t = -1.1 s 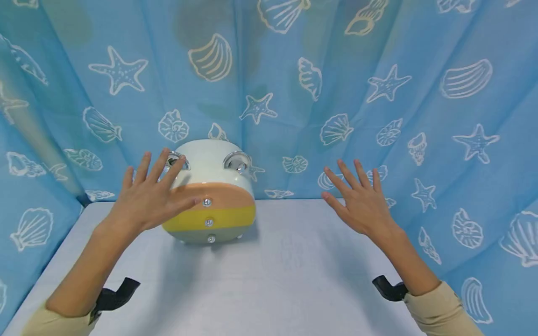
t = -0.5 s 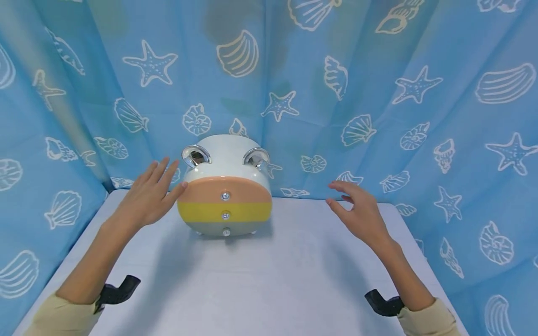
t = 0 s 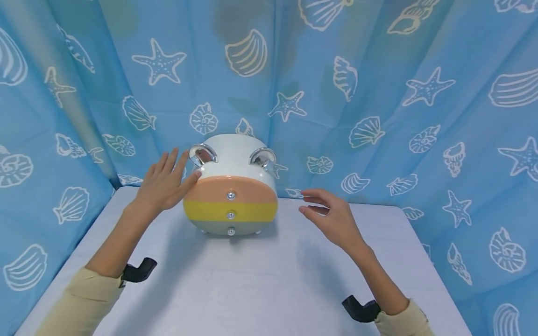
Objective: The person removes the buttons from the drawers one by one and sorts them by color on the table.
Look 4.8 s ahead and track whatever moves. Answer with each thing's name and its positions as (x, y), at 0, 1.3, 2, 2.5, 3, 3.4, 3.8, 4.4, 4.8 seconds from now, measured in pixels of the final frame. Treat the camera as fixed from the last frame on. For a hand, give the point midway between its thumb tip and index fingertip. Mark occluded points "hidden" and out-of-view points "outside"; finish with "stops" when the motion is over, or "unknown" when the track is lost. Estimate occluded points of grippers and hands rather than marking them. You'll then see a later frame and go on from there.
orange drawer with silver knob: (231, 190) (229, 189) (229, 189) (228, 192) (228, 201) (228, 210) (228, 216) (228, 220) (228, 221)
right hand: (303, 200) (237, 195) (235, 195) (235, 199) (234, 211) (234, 222) (233, 232) (233, 236) (233, 237)

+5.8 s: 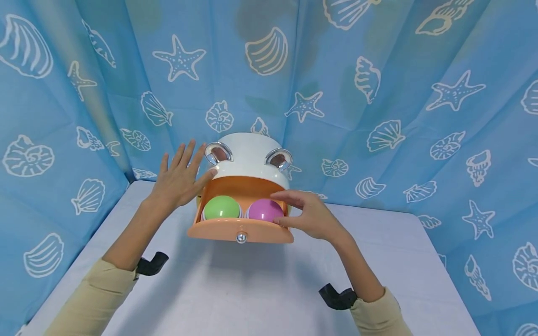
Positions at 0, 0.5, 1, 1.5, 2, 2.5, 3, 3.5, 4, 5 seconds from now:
purple-pink button: (265, 211) (265, 211) (267, 212) (266, 212) (267, 208) (286, 201) (326, 199) (341, 213) (342, 221) (335, 225)
right hand: (277, 208) (276, 209) (273, 210) (272, 212) (273, 209) (293, 197) (329, 197) (344, 210) (344, 217) (338, 219)

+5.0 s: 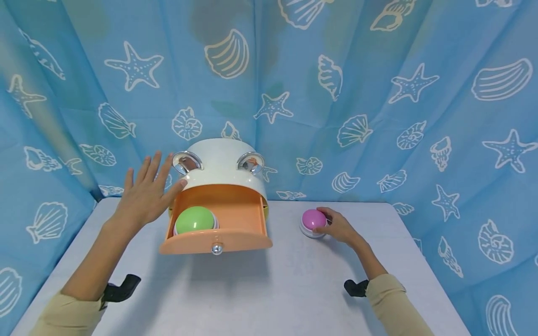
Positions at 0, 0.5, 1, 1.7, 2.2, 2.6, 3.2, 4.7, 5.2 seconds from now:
green button: (195, 220) (195, 220) (195, 220) (195, 220) (195, 220) (194, 221) (200, 215) (307, 194) (329, 202)
right hand: (317, 216) (319, 215) (299, 198) (231, 209) (211, 213) (204, 216) (208, 211) (310, 190) (333, 197)

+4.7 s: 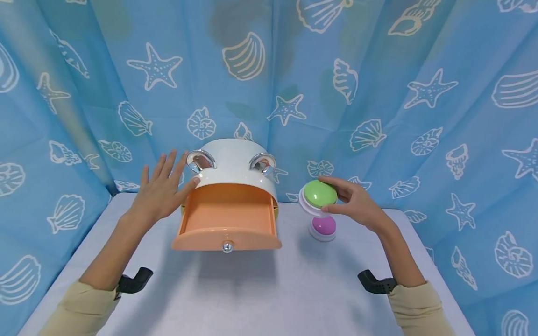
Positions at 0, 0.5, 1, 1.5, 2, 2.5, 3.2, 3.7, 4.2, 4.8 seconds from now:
green button: (319, 197) (341, 205) (351, 216) (355, 223) (354, 226) stops
right hand: (322, 193) (343, 200) (353, 210) (356, 218) (355, 221) (355, 223) (351, 211) (313, 216) (273, 238) (236, 249)

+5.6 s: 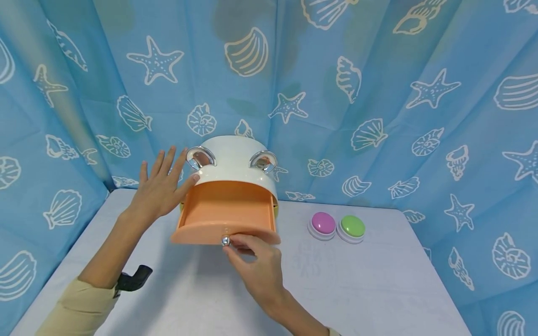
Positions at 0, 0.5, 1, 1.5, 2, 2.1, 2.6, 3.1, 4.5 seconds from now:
orange drawer with silver knob: (226, 224) (226, 214) (227, 202) (228, 193) stops
right hand: (232, 242) (231, 229) (232, 213) (235, 202) (236, 203) (237, 206) (235, 219) (234, 219) (233, 232)

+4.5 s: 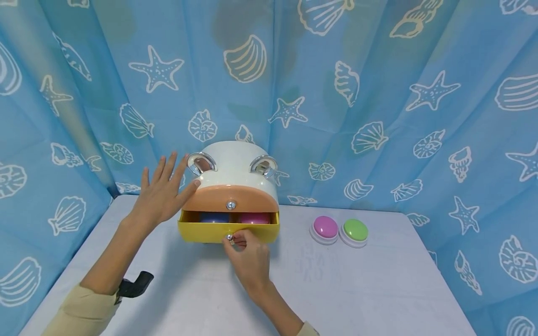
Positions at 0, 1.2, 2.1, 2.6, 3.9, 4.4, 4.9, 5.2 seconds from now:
yellow drawer with silver knob: (229, 229) (228, 243) (227, 245) stops
pink button: (254, 219) (254, 219) (254, 219) (254, 219) (254, 219) (246, 237) stops
right hand: (234, 236) (231, 254) (233, 254) (233, 253) (259, 228) (258, 232) stops

